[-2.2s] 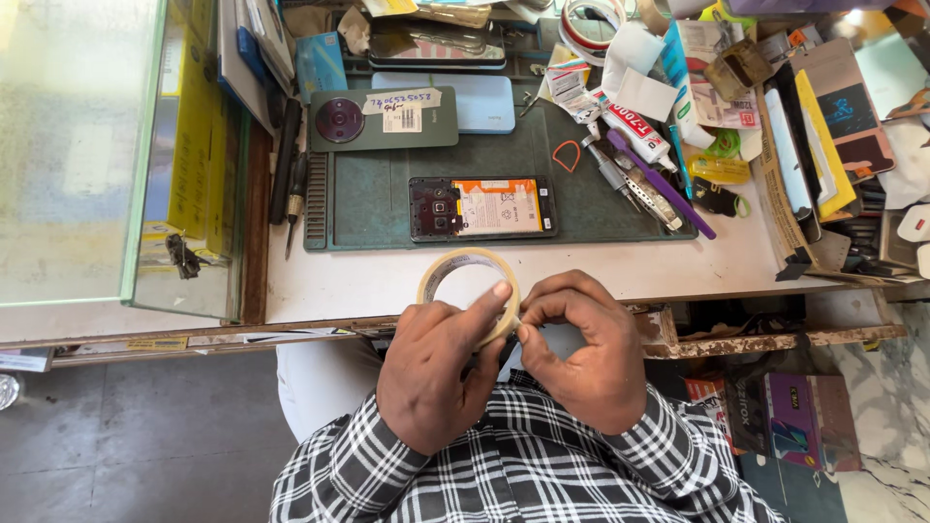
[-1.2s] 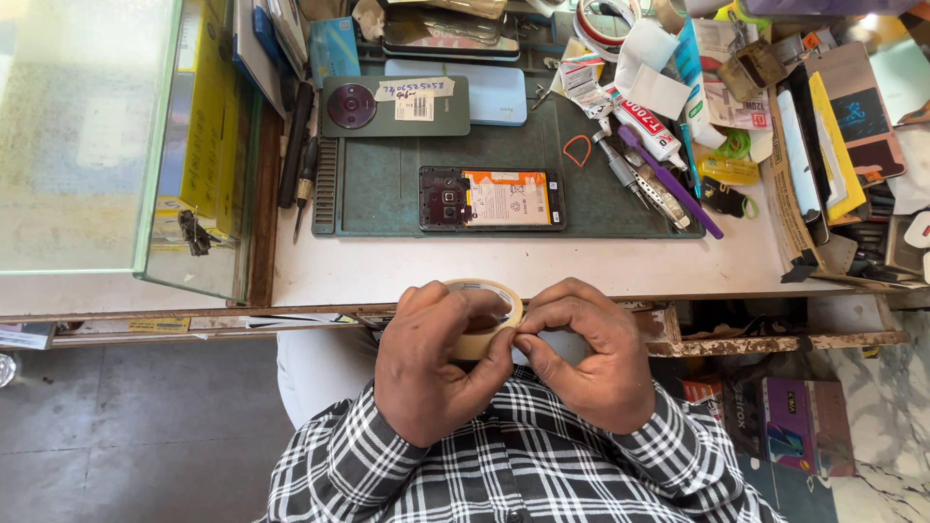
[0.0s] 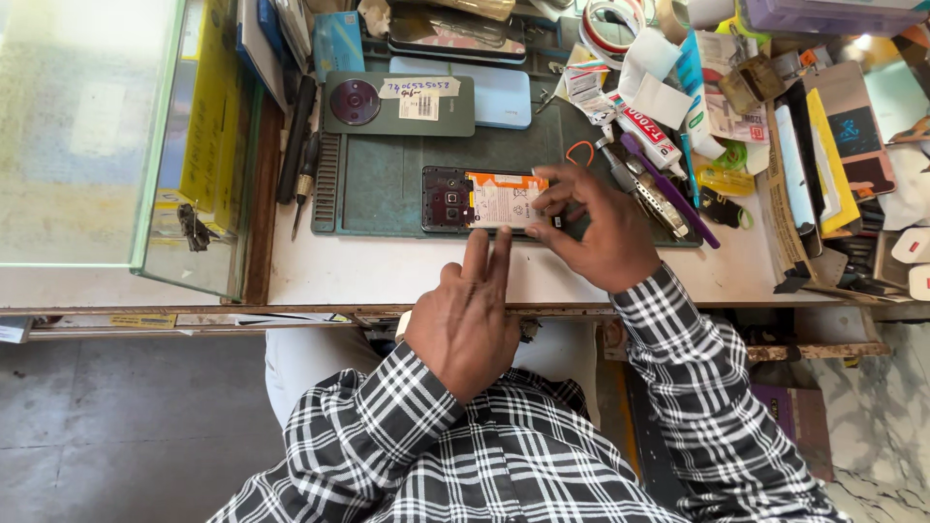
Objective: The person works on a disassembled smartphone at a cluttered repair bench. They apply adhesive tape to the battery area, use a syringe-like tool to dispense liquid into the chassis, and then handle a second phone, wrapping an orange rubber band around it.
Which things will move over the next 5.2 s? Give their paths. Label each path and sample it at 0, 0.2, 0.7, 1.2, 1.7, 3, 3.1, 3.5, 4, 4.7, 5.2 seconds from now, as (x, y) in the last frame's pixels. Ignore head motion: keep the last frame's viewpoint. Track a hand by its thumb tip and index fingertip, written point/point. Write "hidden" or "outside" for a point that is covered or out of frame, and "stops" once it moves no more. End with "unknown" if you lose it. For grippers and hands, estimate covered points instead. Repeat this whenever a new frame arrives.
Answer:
small strip of masking tape: (506, 225) (504, 224) (503, 222) (505, 221) (507, 223) (505, 212) (508, 207) (498, 215) (484, 213) stops
left hand: (505, 317)/(496, 227) (505, 309)/(486, 221) (518, 322)/(479, 226) (507, 319)/(494, 218) (487, 301)/(493, 222) (531, 320)/(500, 219) (527, 318)/(501, 217) (479, 242)/(484, 207) (442, 254)/(446, 176) (447, 251)/(449, 181) (454, 253)/(448, 189)
right hand: (531, 231)/(542, 168) (523, 222)/(534, 154) (526, 221)/(534, 151) (528, 220)/(533, 151) (549, 213)/(547, 132) (518, 217)/(513, 195) (518, 212)/(513, 193) (510, 216)/(510, 205) (502, 216)/(495, 203) (497, 212)/(495, 197) (502, 209)/(507, 201)

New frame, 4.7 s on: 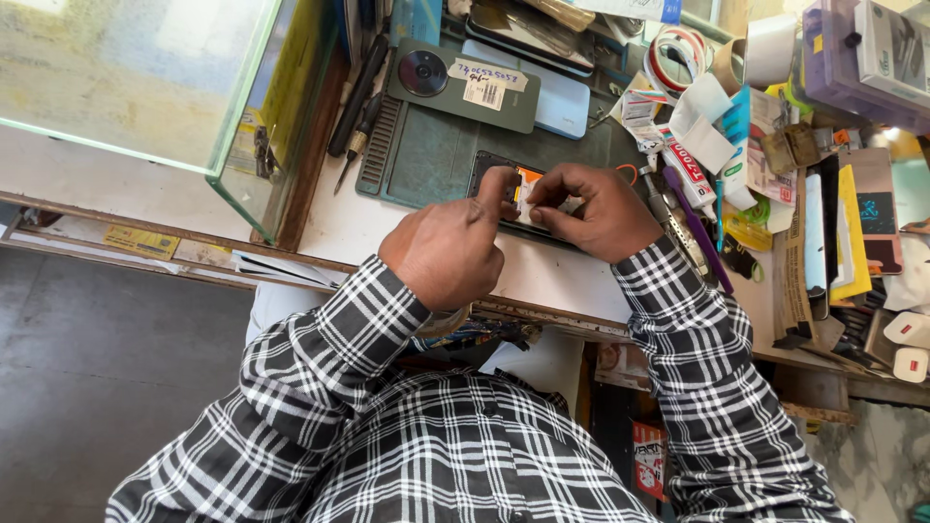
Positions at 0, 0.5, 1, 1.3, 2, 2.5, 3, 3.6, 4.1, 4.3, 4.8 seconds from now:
small strip of masking tape: (523, 212) (526, 214) (556, 231) (548, 241) (551, 296) (583, 249) (530, 226) (528, 219) (522, 219) stops
left hand: (484, 242)/(502, 175) (492, 246)/(499, 182) (548, 242)/(533, 221) (540, 246)/(528, 239) (553, 307)/(533, 294) (523, 277)/(508, 261) (486, 307)/(494, 270) (487, 300)/(501, 252) (478, 297)/(494, 247) (481, 295)/(496, 248) (480, 288)/(497, 248)
right hand: (533, 217)/(534, 202) (538, 215)/(544, 208) (576, 234)/(569, 228) (561, 241)/(559, 221) (559, 301)/(567, 284) (591, 258)/(598, 250) (541, 227)/(544, 220) (540, 219)/(542, 215) (528, 220)/(535, 213) stops

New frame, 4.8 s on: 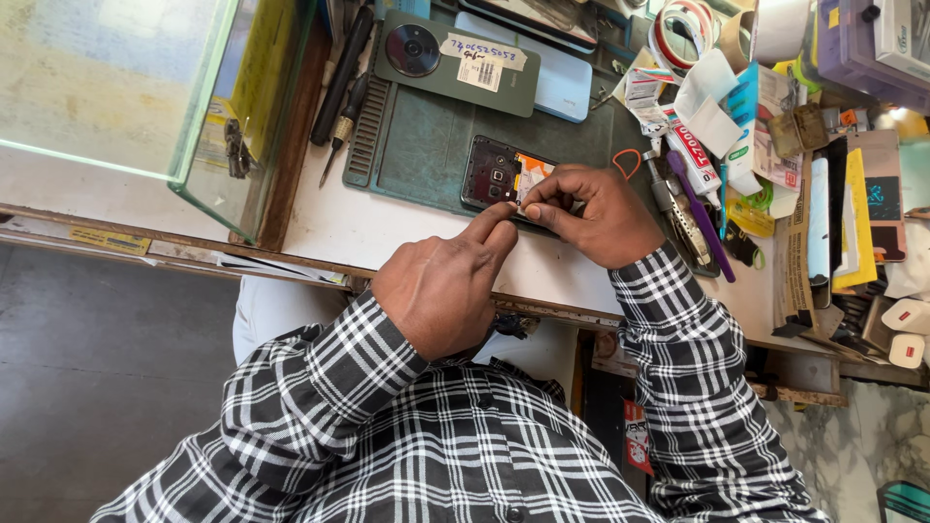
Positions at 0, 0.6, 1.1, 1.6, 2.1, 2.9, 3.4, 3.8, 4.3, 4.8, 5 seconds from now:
roll of beige masking tape: (513, 368) (513, 368) (513, 368) (513, 368) (513, 368) hidden hidden hidden hidden hidden (566, 359)
left hand: (478, 285)/(496, 242) (477, 284)/(493, 248) (480, 289)/(496, 253) (484, 300)/(502, 251) (521, 336)/(564, 290) (547, 301)/(565, 218) (542, 292)/(560, 215) (545, 291)/(557, 218) (540, 292)/(558, 214) (537, 299)/(566, 214) (566, 317)/(611, 231)
right hand: (530, 213)/(530, 207) (525, 210)/(530, 207) (522, 202)/(550, 201) (554, 189)/(579, 194) (569, 304)/(566, 295) (588, 233)/(595, 224) (579, 224)/(589, 219) (579, 224)/(589, 221) (577, 214)/(601, 216) (601, 245)/(607, 248) (542, 386)/(542, 345)

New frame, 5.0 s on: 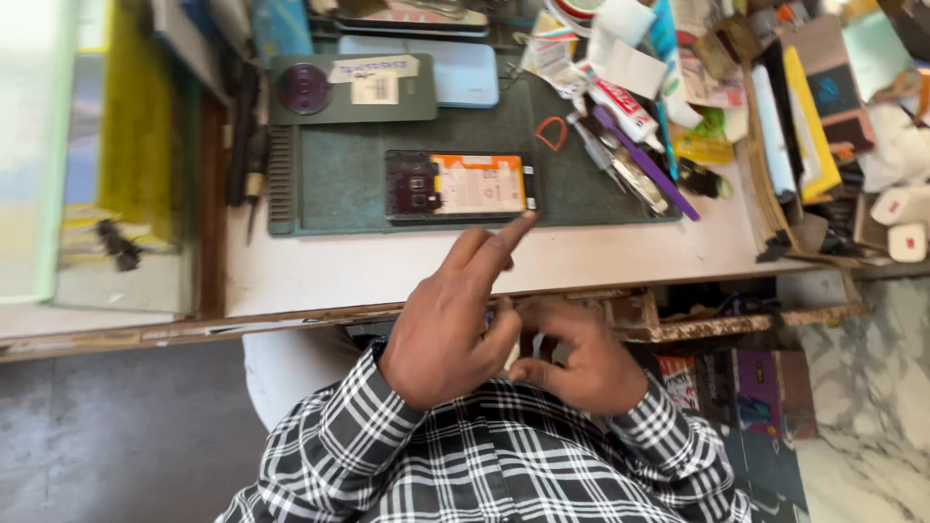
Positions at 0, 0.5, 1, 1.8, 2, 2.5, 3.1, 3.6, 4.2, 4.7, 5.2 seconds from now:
roll of beige masking tape: (507, 346) (716, 193) stops
silver precision screwdriver: (593, 147) (593, 147) (593, 147) (597, 141) (615, 160) (583, 193) (581, 192) (659, 85) outside hidden hidden
left hand: (503, 303)/(522, 207) (469, 287)/(478, 256) (401, 297)/(409, 280) (416, 311)/(415, 304) (402, 318)/(399, 312) (161, 269)/(92, 227) (167, 259)/(120, 221) (390, 239)/(365, 197) (368, 229)/(354, 206) (369, 231)/(354, 211) (367, 232)/(352, 213)
right hand: (513, 373)/(507, 333) (727, 233)/(726, 210) (720, 223)/(718, 201) (609, 139)/(626, 137) (609, 164)/(614, 166) (577, 204)/(583, 192) (574, 210)/(581, 197) (656, 70)/(644, 68) outside outside (645, 7)/outside

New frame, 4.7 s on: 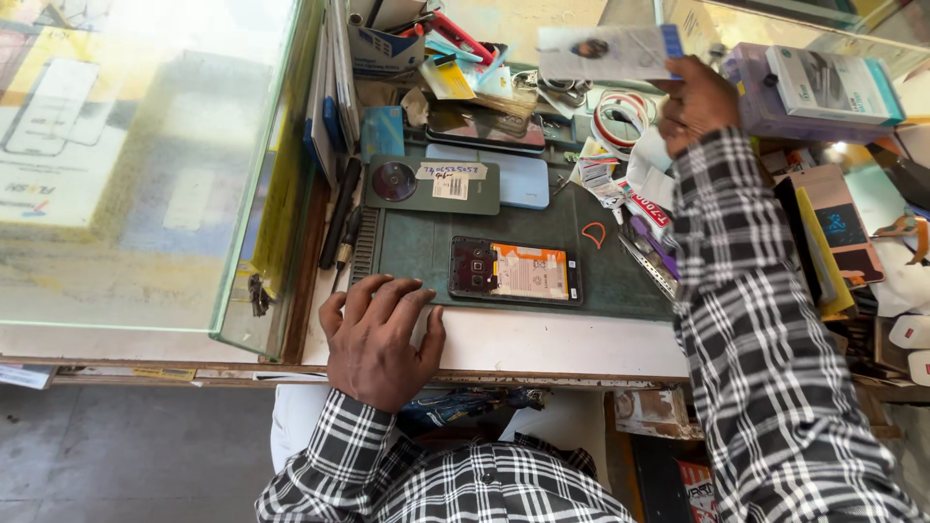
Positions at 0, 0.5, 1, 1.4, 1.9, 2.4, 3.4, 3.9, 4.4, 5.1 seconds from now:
silver precision screwdriver: hidden hidden hidden (585, 45) (582, 32) (590, 17) (537, 403) (565, 363) (588, 373) (568, 368)
white and blue packet with a portrait: (610, 52) (625, 130) (613, 133) stops
left hand: (436, 312)/(425, 294) (433, 313)/(422, 296) (433, 312)/(424, 295) (433, 309)/(425, 295) (431, 307)/(424, 293) (427, 305)/(421, 293) (498, 373)/(501, 362) (495, 385)/(494, 390) (509, 386)/(510, 394) (508, 398)/(509, 405)
right hand: (675, 62)/(673, 67) (674, 146)/(692, 128) (596, 83)/(625, 62) (560, 90)/(579, 49) (561, 54)/(569, 48) (570, 14)/(578, 5) (534, 383)/(512, 356) (556, 386)/(537, 363) (582, 391)/(589, 355) (567, 386)/(565, 342)

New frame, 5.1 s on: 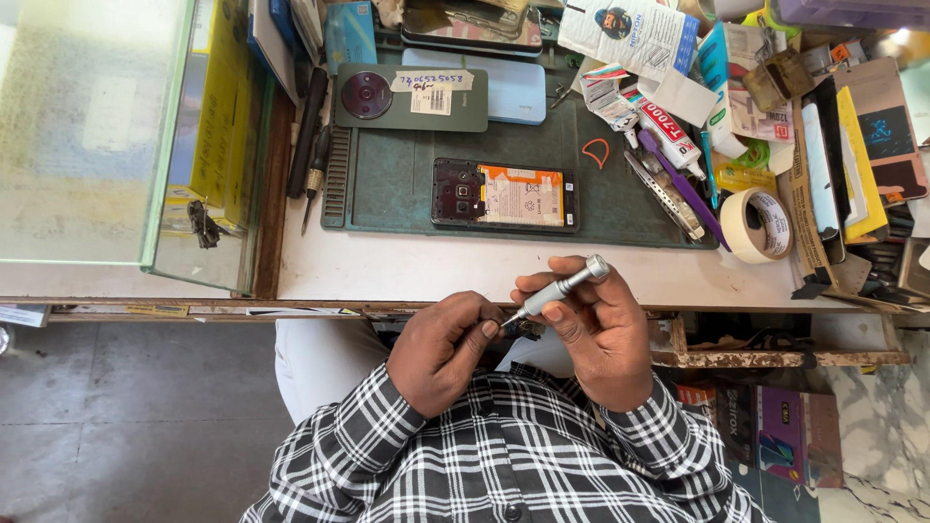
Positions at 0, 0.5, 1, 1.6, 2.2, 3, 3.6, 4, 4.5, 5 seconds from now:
silver precision screwdriver: (555, 292) (572, 233) (508, 165) (504, 164) (494, 166) (484, 159) (482, 162) (494, 160) (487, 165) (491, 171)
left hand: (491, 324)/(493, 331) (461, 279)/(459, 270) (455, 240)/(430, 206) stops
right hand: (553, 310)/(553, 265) (563, 250)/(589, 197) (500, 176)/(517, 115) (496, 176)/(510, 117) (482, 182)/(486, 122) (472, 179)/(473, 117) (478, 181)/(478, 119) (476, 179)/(485, 118) (479, 181)/(482, 126) (488, 183)/(494, 126)

